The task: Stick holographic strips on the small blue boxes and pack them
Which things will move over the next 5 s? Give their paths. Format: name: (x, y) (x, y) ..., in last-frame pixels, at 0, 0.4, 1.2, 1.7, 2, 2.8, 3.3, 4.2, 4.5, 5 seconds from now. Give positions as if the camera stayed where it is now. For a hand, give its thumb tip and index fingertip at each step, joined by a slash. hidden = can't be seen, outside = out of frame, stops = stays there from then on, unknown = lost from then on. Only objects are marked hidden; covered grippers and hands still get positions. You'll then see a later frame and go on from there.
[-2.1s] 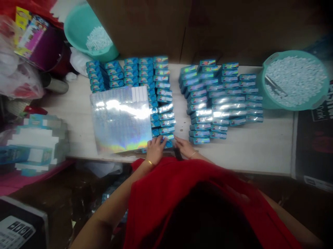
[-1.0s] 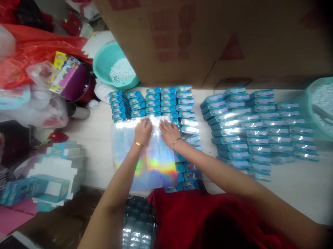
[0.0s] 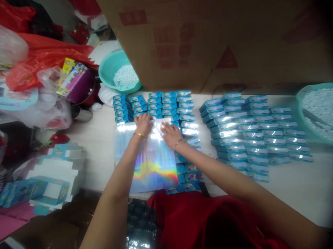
row of small blue boxes: (189, 134) (189, 134) (189, 134) (189, 134) (189, 134) (189, 134) (189, 134) (193, 137) (202, 135) (202, 133)
small blue box: (184, 93) (184, 93) (184, 93) (184, 93) (184, 93) (184, 93) (184, 93) (184, 93) (184, 93) (192, 92)
holographic strip: hidden (154, 123) (163, 164) (207, 201) (207, 196) (200, 185) (201, 186) hidden hidden hidden
left hand: (152, 123)/(152, 121) (152, 120)/(153, 120) (156, 169)/(152, 170) (202, 202)/(195, 202) (201, 197)/(197, 197) (194, 187)/(191, 186) (198, 197)/(200, 182) (203, 170)/(208, 155) (213, 168)/(217, 152) (184, 144)/(183, 129)
right hand: (162, 136)/(160, 128) (158, 119)/(158, 121) (172, 144)/(166, 144) (224, 188)/(214, 188) (215, 196)/(215, 196) (206, 184)/(206, 183) (207, 186)/(202, 184) (182, 109)/(181, 100) (191, 107)/(190, 97) (184, 102)/(188, 89)

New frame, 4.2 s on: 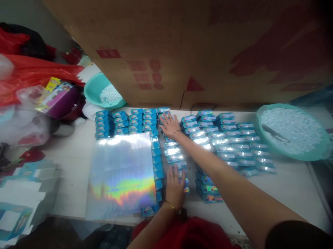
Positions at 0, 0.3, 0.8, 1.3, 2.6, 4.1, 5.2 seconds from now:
holographic sticker sheet: (122, 174) (122, 174) (122, 174) (125, 176) (123, 195) (138, 177) (143, 168)
row of small blue boxes: (174, 152) (182, 150) (179, 147) stops
small blue box: (163, 111) (163, 111) (172, 109) (183, 109) stops
holographic strip: hidden hidden hidden hidden hidden (133, 139) (150, 108)
left hand: (181, 186)/(185, 170) (191, 184)/(193, 167) (160, 160)/(159, 146) (134, 138)/(134, 136) (116, 149)/(119, 145) (133, 146)/(136, 146) (144, 109)/(144, 110)
right hand: (161, 126)/(160, 117) (169, 124)/(169, 115) (163, 119)/(168, 107) (138, 139)/(135, 131) (129, 152)/(134, 155) (139, 136)/(140, 139) (157, 107)/(158, 110)

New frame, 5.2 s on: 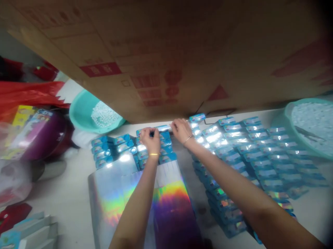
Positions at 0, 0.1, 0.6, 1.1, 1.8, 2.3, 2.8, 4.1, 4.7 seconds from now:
holographic sticker sheet: (169, 211) (169, 211) (169, 211) (169, 211) (161, 218) stops
holographic strip: hidden hidden hidden hidden hidden (149, 175) (151, 174) (165, 135) (163, 136)
left hand: (156, 130)/(156, 132) (156, 129)/(156, 131) (158, 129)/(157, 130) (158, 136)/(162, 129) (146, 174)/(146, 173) (151, 188)/(153, 184) (143, 173)/(138, 175) (159, 144)/(163, 137) (139, 179)/(139, 178)
right hand: (171, 125)/(173, 128) (171, 124)/(172, 127) (170, 125)/(171, 126) (171, 135)/(166, 133) (151, 173)/(153, 172) (154, 169)/(155, 169) (157, 172)/(159, 175) (172, 145)/(167, 141) (147, 174)/(148, 173)

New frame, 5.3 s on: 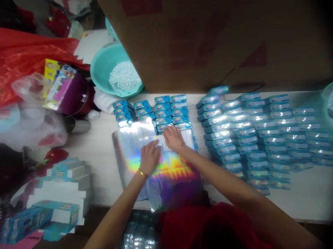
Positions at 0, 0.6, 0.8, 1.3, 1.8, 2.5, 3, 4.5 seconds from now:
holographic strip: (158, 140) (170, 131) (181, 115) (183, 110) (182, 110) (180, 112) stops
holographic strip: hidden hidden hidden hidden hidden hidden (156, 145) (182, 119)
left hand: (159, 152)/(162, 149) (163, 129)/(159, 131) (173, 116)/(171, 118) (178, 110)/(178, 112) (176, 116)/(180, 111) (152, 140)/(152, 140) (155, 153)/(157, 152) (177, 120)/(177, 115)
right hand: (163, 133)/(164, 134) (178, 128)/(178, 135) (189, 113)/(190, 120) (191, 108)/(190, 110) (190, 115)/(185, 110) (157, 138)/(158, 138) (159, 135)/(160, 138) (194, 118)/(190, 114)

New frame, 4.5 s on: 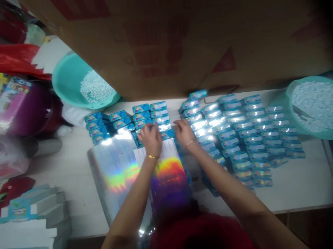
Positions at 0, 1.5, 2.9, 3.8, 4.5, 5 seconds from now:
holographic sticker sheet: (162, 181) (162, 181) (162, 181) (155, 186) (144, 200) (144, 200)
holographic strip: hidden (125, 190) (169, 133) (167, 135) stops
holographic strip: hidden hidden hidden (127, 157) (123, 181) (172, 154)
left hand: (159, 131)/(158, 125) (122, 193)/(120, 194) (161, 143)/(165, 135) (123, 163)/(127, 156) (115, 186)/(111, 187) (166, 156)/(163, 157)
right hand: (177, 126)/(172, 122) (133, 156)/(133, 154) (180, 136)/(174, 132) (128, 155)/(132, 156) (129, 180)/(130, 176) (177, 152)/(181, 159)

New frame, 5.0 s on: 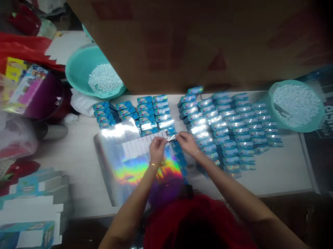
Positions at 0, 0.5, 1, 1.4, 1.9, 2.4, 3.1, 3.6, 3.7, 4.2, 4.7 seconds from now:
holographic sticker sheet: (149, 171) (149, 171) (149, 171) (149, 171) (144, 177) (143, 179) (144, 172) stops
holographic strip: (171, 138) (172, 130) (171, 128) (171, 129) (168, 130) stops
holographic strip: hidden hidden hidden hidden hidden (107, 156) (112, 181) (177, 139) (177, 137) (175, 135) (174, 137)
left hand: (166, 139)/(163, 140) (167, 130)/(166, 132) (167, 129)/(166, 130) (166, 137)/(170, 130) (112, 156)/(109, 154) (108, 160)/(112, 156) (111, 180)/(108, 184) (169, 140)/(168, 143) (169, 137)/(169, 140) (169, 136)/(168, 136) (164, 147)/(168, 138)
right hand: (175, 135)/(178, 141) (179, 127)/(180, 133) (177, 126)/(176, 129) (180, 134)/(173, 130) (138, 145)/(134, 143) (114, 153)/(118, 156) (124, 172)/(126, 170) (183, 135)/(184, 138) (182, 132)/(182, 135) (181, 132)/(178, 132) (184, 142)/(178, 138)

